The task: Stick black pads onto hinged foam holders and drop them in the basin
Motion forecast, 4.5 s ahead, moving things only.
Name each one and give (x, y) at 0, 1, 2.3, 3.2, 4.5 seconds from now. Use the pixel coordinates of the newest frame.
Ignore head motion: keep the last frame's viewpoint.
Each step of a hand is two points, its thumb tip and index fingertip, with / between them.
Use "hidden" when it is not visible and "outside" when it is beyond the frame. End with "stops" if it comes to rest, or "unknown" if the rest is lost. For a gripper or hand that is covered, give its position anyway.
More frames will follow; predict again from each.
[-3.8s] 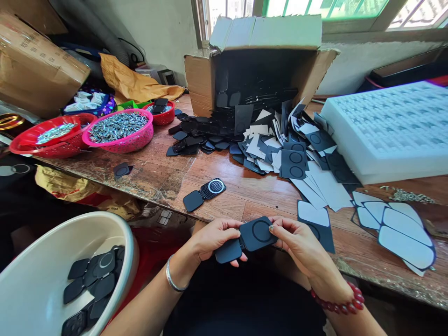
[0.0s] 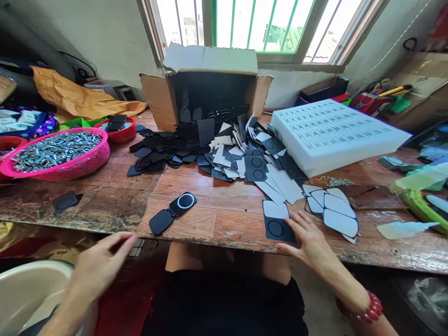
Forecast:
black hinged holder with magnet ring: (172, 212) (172, 212) (172, 212) (185, 224) (188, 249)
black pad with embossed ring: (278, 229) (234, 256) hidden (251, 203) (244, 216)
white backing sheet with black border: (277, 219) (236, 244) (248, 252) (326, 219) (326, 219)
left hand: (151, 235)/(149, 238) (232, 249)/(236, 241) (238, 243)/(237, 253) (191, 227)/(189, 222) (194, 248)/(200, 245)
right hand: (277, 237)/(281, 220) (239, 243)/(231, 232) (252, 242)/(265, 199) (272, 215)/(265, 210) (247, 219)/(252, 224)

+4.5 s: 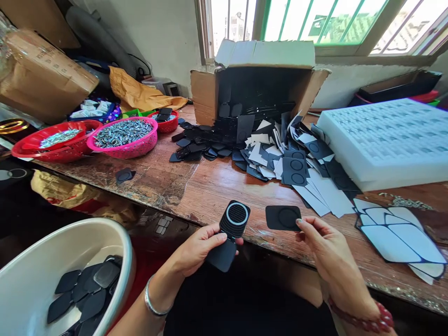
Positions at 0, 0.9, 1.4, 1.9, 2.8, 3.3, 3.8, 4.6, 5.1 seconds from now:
black hinged holder with magnet ring: (228, 236) (241, 267) (235, 271) (228, 275) (236, 270) (236, 270) (236, 269) (238, 266) (240, 266)
black pad with embossed ring: (283, 217) (260, 252) hidden hidden (255, 253) stops
left hand: (235, 236)/(236, 236) (248, 268)/(252, 266) (242, 272)/(236, 265) (238, 280)/(249, 265) (243, 273)/(253, 261) (242, 273)/(254, 260) (245, 265)/(253, 259) (247, 254)/(252, 249) (248, 256)/(253, 250)
right hand: (289, 221)/(292, 228) (267, 239)/(274, 253) unknown

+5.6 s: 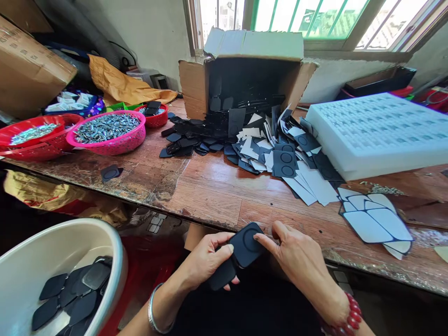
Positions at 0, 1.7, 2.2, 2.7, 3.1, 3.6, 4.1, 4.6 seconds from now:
black hinged holder: hidden (177, 148) (192, 156) (240, 198) (240, 198) (274, 216) (256, 208) (265, 206)
black hinged holder: hidden hidden hidden (199, 161) (207, 161) (253, 196) (239, 209) (246, 206)
left hand: (242, 246)/(247, 244) (173, 154)/(169, 149) (192, 161)/(193, 158) (208, 165)/(200, 159) (211, 175)/(205, 151) (238, 203)/(248, 197) (244, 213)/(246, 194) (259, 210)/(259, 193)
right hand: (255, 234)/(269, 239) (247, 217)/(245, 219) (246, 217)/(243, 219) (244, 215)/(242, 215) (249, 213)/(245, 213) (276, 205)/(285, 193) (262, 209)/(255, 190) (264, 208)/(259, 194)

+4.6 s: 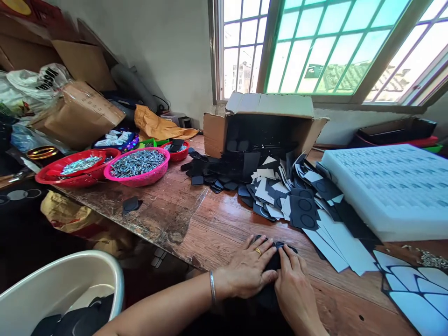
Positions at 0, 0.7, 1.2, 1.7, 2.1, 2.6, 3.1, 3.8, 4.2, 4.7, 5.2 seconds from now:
black hinged holder: (286, 269) (288, 279) (288, 279) (288, 279) (288, 279) (291, 278) stops
black hinged holder: hidden (221, 182) (228, 237) (233, 256) (247, 261) (243, 255) stops
black hinged holder: hidden hidden hidden hidden hidden hidden hidden (228, 208) (227, 202) (215, 238) (221, 246)
left hand: (278, 272)/(277, 247) (222, 192)/(229, 190) (217, 252)/(227, 246) (241, 282)/(244, 264) (253, 268)/(258, 245) (247, 258)/(259, 245) (237, 209)/(240, 197) (226, 214)/(224, 206) (226, 212)/(226, 196) (206, 232)/(217, 241) (226, 260)/(233, 251)
right hand: (283, 267)/(277, 248) (288, 266)/(282, 244) (289, 269)/(281, 249) (288, 270)/(279, 250) (294, 272)/(280, 248) (294, 271)/(277, 251) (297, 267)/(293, 243) (286, 271)/(285, 250) (287, 271)/(285, 250) (286, 270)/(284, 249) (284, 271)/(280, 250)

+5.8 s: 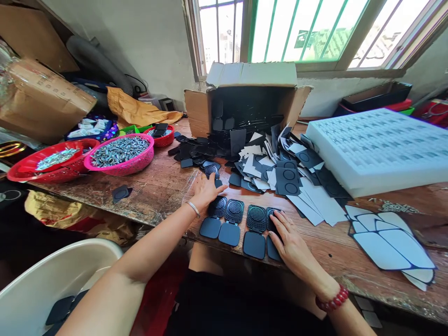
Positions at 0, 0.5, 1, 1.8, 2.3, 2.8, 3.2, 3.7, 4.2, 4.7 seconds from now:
black hinged holder: (214, 175) (195, 195) (196, 212) stops
small translucent glue bottle: hidden hidden hidden hidden (436, 237) (309, 216) (303, 204) (303, 201) (306, 204) (308, 211)
left hand: (224, 186)/(214, 175) (193, 207)/(192, 190) (201, 217)/(206, 207) (248, 245)/(254, 225) (287, 265)/(280, 233) stops

